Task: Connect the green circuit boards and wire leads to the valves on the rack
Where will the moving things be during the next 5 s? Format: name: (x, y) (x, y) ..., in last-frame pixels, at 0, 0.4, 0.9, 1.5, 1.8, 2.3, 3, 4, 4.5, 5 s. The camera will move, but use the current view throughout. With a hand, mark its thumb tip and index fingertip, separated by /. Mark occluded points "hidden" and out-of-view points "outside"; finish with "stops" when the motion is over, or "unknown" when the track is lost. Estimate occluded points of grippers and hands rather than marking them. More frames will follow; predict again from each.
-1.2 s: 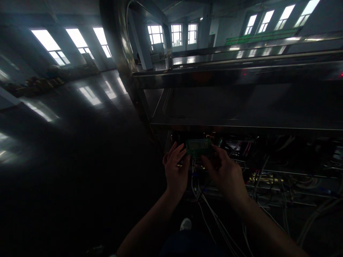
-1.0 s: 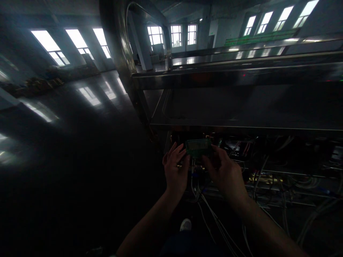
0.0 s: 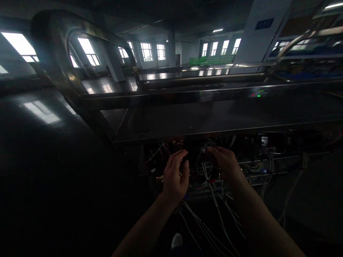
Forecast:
green circuit board: (197, 152) (204, 153) (206, 157) (207, 155) (207, 155) (206, 155) (200, 150) stops
green circuit board: hidden hidden hidden hidden hidden hidden hidden (235, 154) (238, 157) (246, 153)
left hand: (186, 163)/(189, 152) (192, 154)/(192, 149) (193, 159)/(195, 152) (194, 158)/(196, 151) (194, 158)/(196, 151) (194, 158)/(196, 151) (210, 175)/(208, 155) (227, 157)/(223, 153) (229, 161)/(226, 158) (237, 158)/(232, 154)
right hand: (206, 146)/(208, 153) (212, 161)/(208, 158) (208, 165)/(212, 153) (210, 163)/(213, 153) (211, 162)/(213, 152) (210, 161)/(212, 152) (232, 135)/(231, 140) (250, 169)/(243, 158) (252, 165)/(251, 155) (254, 161)/(255, 153)

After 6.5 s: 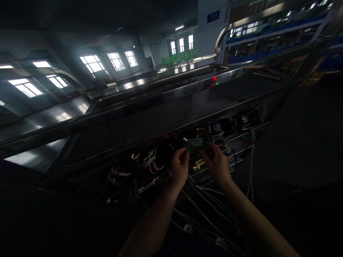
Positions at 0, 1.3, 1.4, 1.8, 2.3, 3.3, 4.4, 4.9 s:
green circuit board: hidden (212, 141) (213, 141) (212, 136) (219, 135) (221, 135) hidden hidden
green circuit board: hidden hidden hidden hidden hidden hidden (249, 119) (259, 124)
left hand: (188, 152)/(187, 148) (210, 145)/(210, 152) (208, 144)/(210, 153) (204, 139)/(206, 144) (210, 136)/(211, 142) (212, 136)/(212, 143) (232, 158)/(231, 161) (257, 126)/(258, 130)
right hand: (201, 150)/(205, 143) (220, 135)/(217, 135) (221, 134)/(217, 134) (218, 140)/(220, 130) (226, 137)/(228, 134) (228, 138)/(229, 135) (262, 108)/(264, 112) (278, 122)/(271, 122)

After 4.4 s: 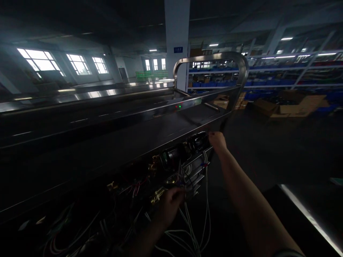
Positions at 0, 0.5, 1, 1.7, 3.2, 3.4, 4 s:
green circuit board: (202, 141) (210, 146) (211, 146) (211, 145) (202, 153) stops
left hand: (183, 190)/(185, 191) (206, 151)/(206, 155) (204, 151)/(205, 151) (203, 152)/(204, 150) (169, 194)/(172, 192) (168, 191)/(170, 190) (193, 201)/(199, 202)
right hand: (209, 132)/(210, 136) (219, 147)/(216, 146) stops

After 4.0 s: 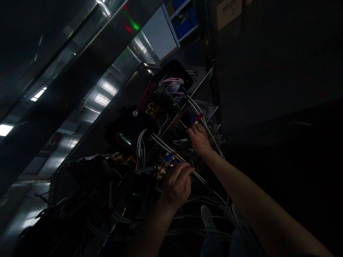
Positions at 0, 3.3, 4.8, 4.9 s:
left hand: (186, 173)/(196, 171) (170, 172)/(172, 166) (172, 165)/(174, 161) (172, 165)/(173, 161)

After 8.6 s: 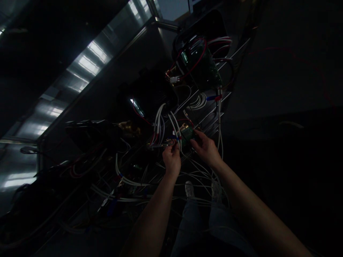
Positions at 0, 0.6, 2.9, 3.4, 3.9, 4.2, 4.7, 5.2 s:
green circuit board: hidden hidden (125, 195) (131, 181) (130, 177) (133, 176) stops
left hand: (177, 143)/(178, 139) (177, 144)/(178, 139) (123, 189)/(124, 189) (130, 173)/(131, 169) (124, 170)/(128, 168) (139, 187)/(127, 177) (136, 187)/(126, 175) (135, 187)/(126, 175)

